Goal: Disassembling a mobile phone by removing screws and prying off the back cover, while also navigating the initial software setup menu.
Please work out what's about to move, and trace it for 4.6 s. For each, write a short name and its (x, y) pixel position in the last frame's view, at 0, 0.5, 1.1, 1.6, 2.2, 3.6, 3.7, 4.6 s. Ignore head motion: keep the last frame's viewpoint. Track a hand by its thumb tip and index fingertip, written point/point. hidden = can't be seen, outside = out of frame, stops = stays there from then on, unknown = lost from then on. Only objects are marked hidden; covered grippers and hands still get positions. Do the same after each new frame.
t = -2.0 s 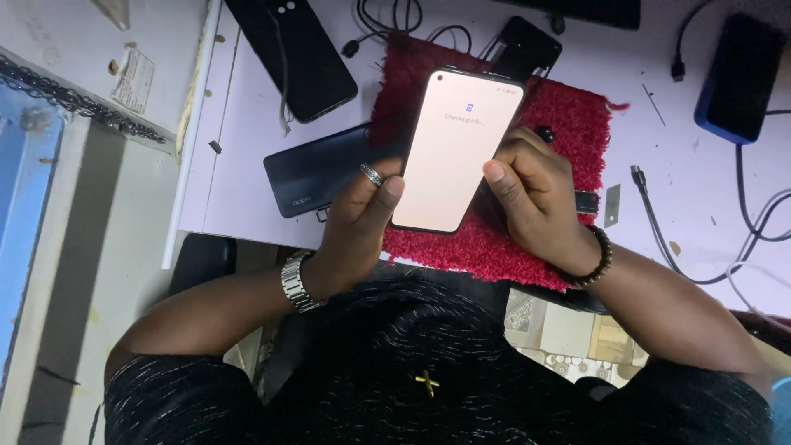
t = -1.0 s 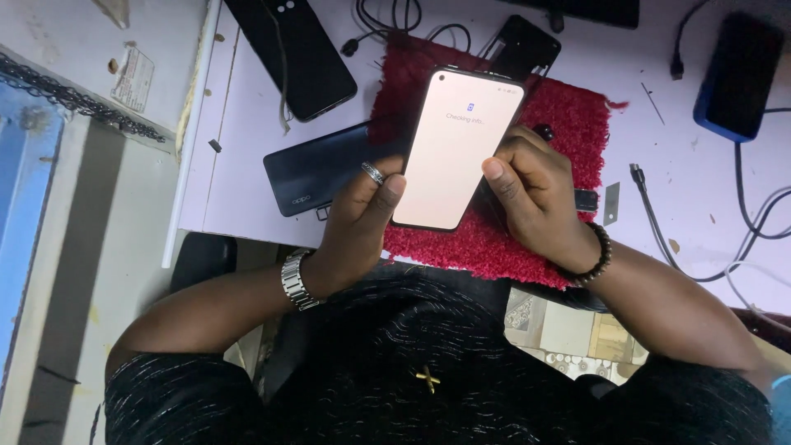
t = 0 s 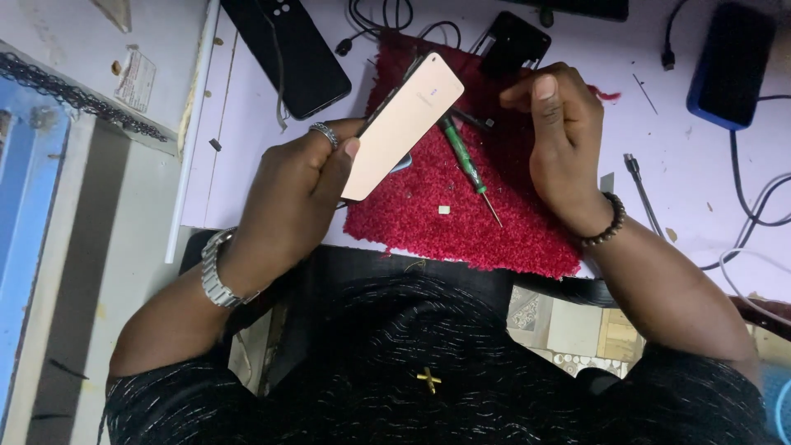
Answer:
smartphone with exposed battery: (400, 129) (401, 167) (404, 200) (393, 192) (390, 206) stops
black plastic phone midframe: (503, 62) (503, 62) (503, 62) (488, 54) (403, 231) (405, 199) (402, 199) (396, 205)
left hand: (353, 147)/(368, 129) (351, 189)/(379, 171) (389, 240)/(401, 217) (420, 255)/(404, 216) (324, 194)/(388, 115) (362, 195)/(427, 145) (351, 179)/(411, 152) (327, 195)/(418, 158)
right hand: (544, 84)/(507, 96) (543, 85)/(505, 99) (523, 84)/(507, 100) (481, 119)/(490, 105) (425, 317)/(415, 300) (412, 284)/(411, 260) (413, 285)/(425, 261) (423, 293)/(451, 272)

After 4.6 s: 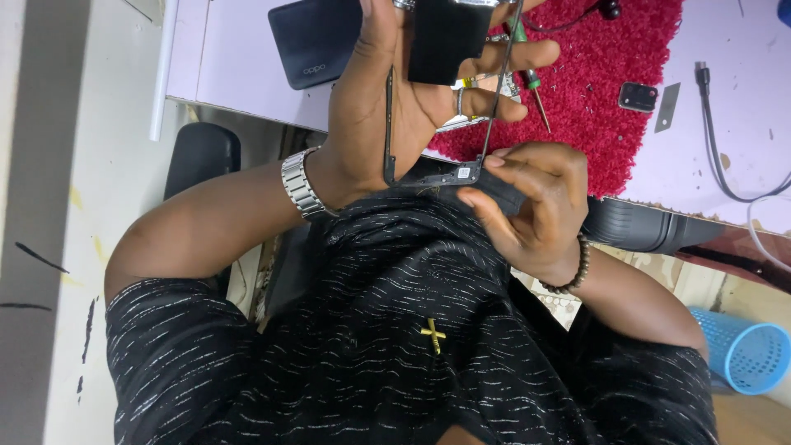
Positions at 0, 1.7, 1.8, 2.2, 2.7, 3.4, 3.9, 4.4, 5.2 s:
black plastic phone midframe: (450, 68) outside stops
dark blue OPPO back cover: hidden hidden (401, 9) (549, 123) (487, 164) (489, 176) (506, 164) (481, 191) (486, 168)
right hand: (461, 191)/(499, 165) (624, 68)/(655, 45) (634, 64)/(671, 41) (598, 140)/(611, 108) (526, 161)/(540, 148) (549, 126)/(580, 115) (550, 130)/(556, 125) (550, 128)/(557, 136) (674, 94)/(670, 104)

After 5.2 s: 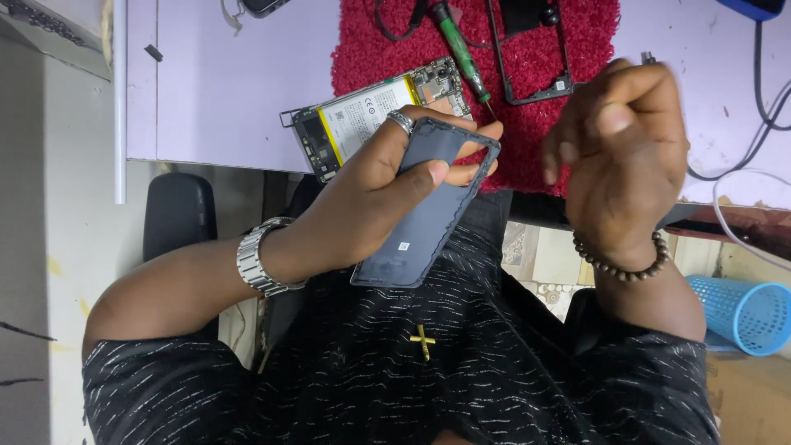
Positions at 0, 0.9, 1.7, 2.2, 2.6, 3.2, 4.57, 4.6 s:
dark blue OPPO back cover: (426, 210) (435, 215) (443, 223) (446, 220) (451, 212) (503, 105) (442, 215) (441, 215)
left hand: (445, 166)/(471, 132) (442, 178)/(477, 138) (449, 198)/(491, 156) (457, 192)/(495, 153) (465, 192)/(480, 155) (453, 170)/(461, 110) (464, 198)/(492, 147) (463, 196)/(492, 144)
right hand: (605, 108)/(604, 117) (498, 161)/(499, 159) (510, 196)/(514, 167) (521, 159)/(519, 150) (534, 147)/(536, 151) (620, 73)/(566, 74) (513, 152)/(519, 138) (515, 152)/(522, 136)

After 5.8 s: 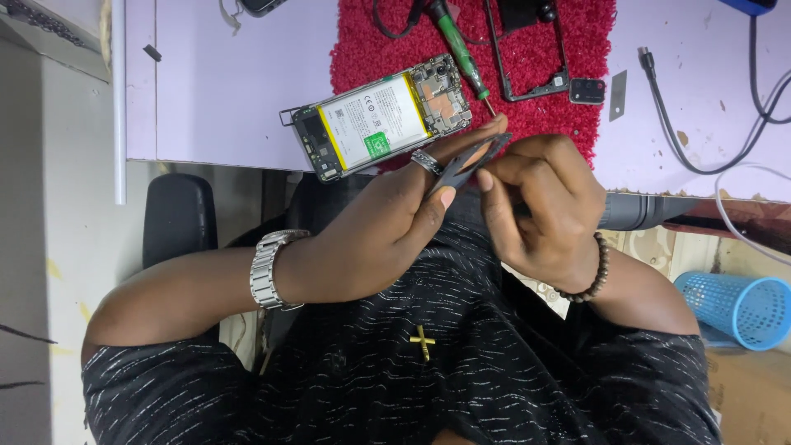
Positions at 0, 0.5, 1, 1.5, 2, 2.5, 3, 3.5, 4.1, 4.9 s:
dark blue OPPO back cover: (447, 183) (436, 201) (446, 215) (458, 205) (441, 220) (432, 202) (441, 195) (429, 204) (438, 189) (424, 235)
left hand: (457, 188)/(495, 124) (450, 189)/(481, 126) (460, 198)/(492, 145) (470, 219)/(499, 151) (458, 200)/(489, 150) (447, 188)/(477, 139) (446, 211)/(462, 173) (435, 188)/(475, 162) (439, 197)/(449, 211) (451, 200)/(489, 178)
right hand: (489, 171)/(495, 176) (605, 177)/(583, 201) (530, 141)/(533, 131) (515, 142)/(524, 151) (525, 138)/(534, 146) (498, 154)/(515, 133) (495, 148)/(507, 152) (519, 134)/(526, 143) (487, 150)/(496, 150) (624, 111)/(634, 121)

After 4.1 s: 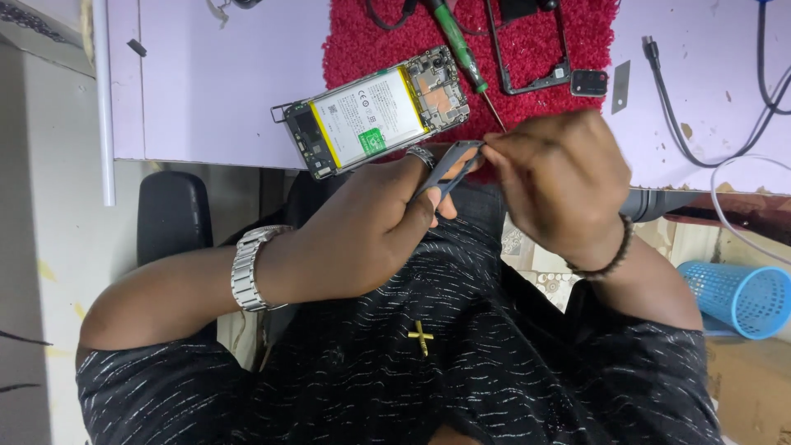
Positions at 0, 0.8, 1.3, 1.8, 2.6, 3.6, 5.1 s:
dark blue OPPO back cover: (436, 185) (422, 233) (423, 222) (415, 225) (431, 176) (437, 224) (473, 210)
left hand: (437, 194)/(447, 207) (449, 197)/(489, 174) (443, 192)/(482, 160) (430, 188)/(475, 173) (431, 181)/(456, 166) (461, 170)/(461, 148) (429, 149)/(443, 143)
right hand: (487, 144)/(496, 144) (630, 103)/(639, 112) (491, 161)/(501, 151) (494, 141)/(501, 144) (493, 149)/(495, 150) (463, 187)/(468, 193) (514, 140)/(500, 148)

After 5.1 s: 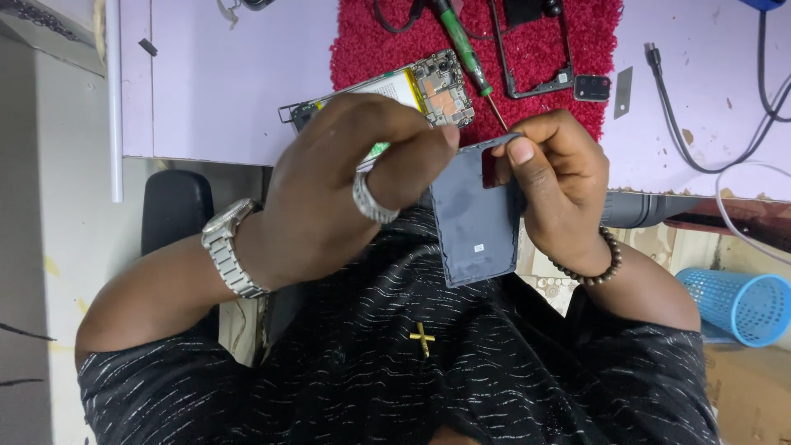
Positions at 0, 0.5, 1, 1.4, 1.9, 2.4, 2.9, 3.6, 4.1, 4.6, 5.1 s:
dark blue OPPO back cover: (476, 210) (471, 206) (434, 194) (464, 177) (466, 196) (449, 234) (451, 242) (440, 253) (435, 227) (455, 170) (459, 172)
left hand: (434, 149)/(450, 142) outside/(300, 3) (440, 143)/(421, 169) (475, 185)/(465, 95) (458, 208)/(470, 120) (459, 193)/(479, 159) (462, 204)/(484, 186) (456, 203)/(480, 185) (440, 173)/(422, 186) (452, 182)/(450, 118) (456, 189)/(456, 120)
right hand: (518, 142)/(504, 149) (521, 142)/(511, 145) (516, 137)/(528, 126) (477, 163)/(484, 154) (481, 166)/(490, 173) (486, 174)/(496, 169) (484, 196)/(497, 194) (509, 203)/(512, 193) (595, 224)/(604, 184) (471, 157)/(481, 148) (465, 151)/(478, 154)

